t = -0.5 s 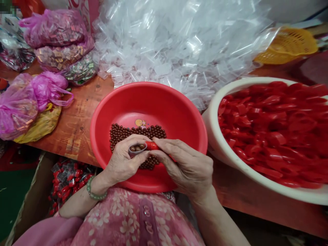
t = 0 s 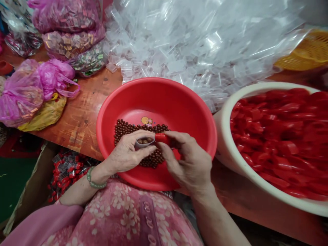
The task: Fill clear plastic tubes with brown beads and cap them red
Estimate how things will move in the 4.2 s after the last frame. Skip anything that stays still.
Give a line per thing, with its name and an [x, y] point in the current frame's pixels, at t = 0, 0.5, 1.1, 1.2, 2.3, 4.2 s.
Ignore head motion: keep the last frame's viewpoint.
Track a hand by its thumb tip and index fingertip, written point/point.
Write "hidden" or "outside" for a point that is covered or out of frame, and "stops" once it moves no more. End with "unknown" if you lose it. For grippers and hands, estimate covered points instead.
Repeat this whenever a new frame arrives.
clear plastic tube: [145, 143] [140, 147] [136, 140] [136, 141] [136, 147] hidden
red plastic cap: [162, 139] [145, 140] [139, 135] [140, 136] [136, 143] hidden
left hand: [158, 148]/[160, 144] [158, 158]/[149, 159] [152, 145]/[149, 155] [152, 146]/[149, 153] [153, 160]/[148, 157] [71, 171]/[67, 166]
right hand: [162, 144]/[163, 131] [147, 144]/[140, 135] [132, 155]/[134, 128] [134, 152]/[133, 127] [137, 151]/[131, 137] [194, 148]/[198, 139]

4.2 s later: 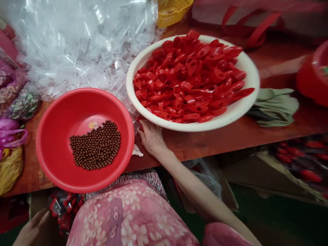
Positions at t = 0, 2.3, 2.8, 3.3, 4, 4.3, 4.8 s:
red plastic basin: [85, 139] [85, 151] [83, 145] [86, 142] stops
clear plastic tube: hidden hidden hidden hidden [74, 117] [101, 118] [94, 122]
left hand: [50, 213]/[48, 211] [54, 155]/[49, 146] [58, 151]/[55, 137] [52, 140]/[61, 134] [59, 133]/[62, 132] [51, 133]/[45, 124] [57, 138]/[49, 128]
right hand: [138, 130]/[138, 120] [82, 96]/[85, 91] [90, 102]/[92, 101] unknown

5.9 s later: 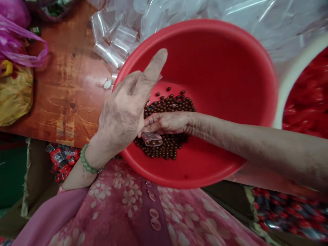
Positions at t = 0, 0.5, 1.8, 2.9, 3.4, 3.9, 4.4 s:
clear plastic tube: [152, 139] [172, 134] [189, 138] [192, 134] [182, 142] [170, 141] [172, 140]
clear plastic tube: [156, 79] hidden [138, 116] stops
red plastic cap: hidden hidden hidden hidden [228, 128] [201, 140] [228, 138]
left hand: [145, 100]/[161, 65] [172, 142]/[184, 120] [210, 154]/[206, 134] [230, 159]/[214, 135] [221, 173]/[200, 140] [190, 165]/[185, 148] [192, 160]/[181, 146]
right hand: [142, 136]/[139, 138] [161, 131]/[155, 132] outside unknown

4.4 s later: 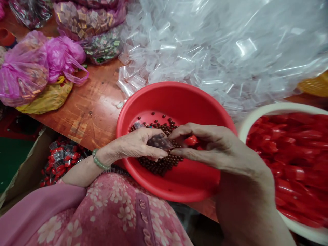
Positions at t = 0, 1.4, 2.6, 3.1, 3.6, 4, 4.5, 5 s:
clear plastic tube: [160, 142] [157, 134] [156, 131] [159, 130] [162, 134] [156, 129] [158, 134] [155, 131]
red plastic cap: [191, 141] [198, 115] [171, 147] [171, 143] [179, 143] [186, 144] [190, 144] [170, 139]
left hand: [171, 157]/[166, 149] [161, 114]/[173, 134] [174, 142]/[167, 135] [178, 140]/[168, 133] [177, 147]/[170, 143] [177, 138]/[169, 133] [174, 143]/[170, 137] [171, 140]/[167, 132]
right hand: [169, 151]/[169, 144] [193, 119]/[180, 120] [166, 160]/[166, 144] [174, 150]/[170, 143] [170, 151]/[166, 140] [183, 146]/[187, 138] [194, 145]/[207, 129] [172, 145]/[170, 130]

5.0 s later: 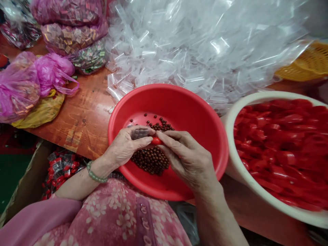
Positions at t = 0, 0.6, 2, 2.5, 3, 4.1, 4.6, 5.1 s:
clear plastic tube: [142, 133] [138, 134] [154, 149] [153, 149] [157, 147] [129, 169] hidden hidden
red plastic cap: [157, 140] [151, 140] [160, 141] [158, 143] [161, 139] [134, 162] hidden hidden
left hand: [157, 140]/[154, 133] [154, 139]/[153, 133] [166, 157]/[161, 158] [173, 163]/[155, 164] [185, 166]/[167, 165] [116, 152]/[125, 170] [61, 161]/[60, 162] [125, 128]/[117, 113]
right hand: [161, 145]/[155, 132] [157, 144]/[149, 130] [162, 146]/[159, 142] [160, 150]/[157, 145] [148, 159]/[155, 131] [146, 169]/[142, 149] [147, 127]/[149, 127] [132, 131]/[133, 128]

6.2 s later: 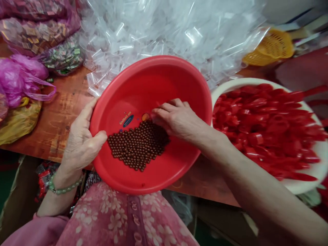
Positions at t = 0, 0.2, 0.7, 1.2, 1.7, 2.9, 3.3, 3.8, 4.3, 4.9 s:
red plastic basin: [151, 124] [151, 121] [143, 115] [142, 114] [147, 122] [152, 150] stops
clear plastic tube: hidden hidden hidden hidden [122, 142] [129, 141] [128, 146] [127, 146] [122, 134] [128, 143]
left hand: [111, 130]/[107, 97] [112, 127]/[110, 94] [110, 126]/[114, 90] [109, 121]/[118, 94] [99, 118]/[100, 100] [136, 144]/[139, 138] [138, 147]/[139, 146] [137, 148]/[136, 137] [136, 145]/[134, 127] [138, 150]/[141, 133]
right hand: [156, 118]/[153, 115] [161, 111]/[159, 116] [160, 122]/[157, 125] [137, 155]/[129, 154] [125, 152]/[114, 142] [137, 143]/[129, 130] [139, 147]/[141, 141] [145, 140]/[142, 138] [140, 149]/[134, 150] [139, 133]/[133, 132]

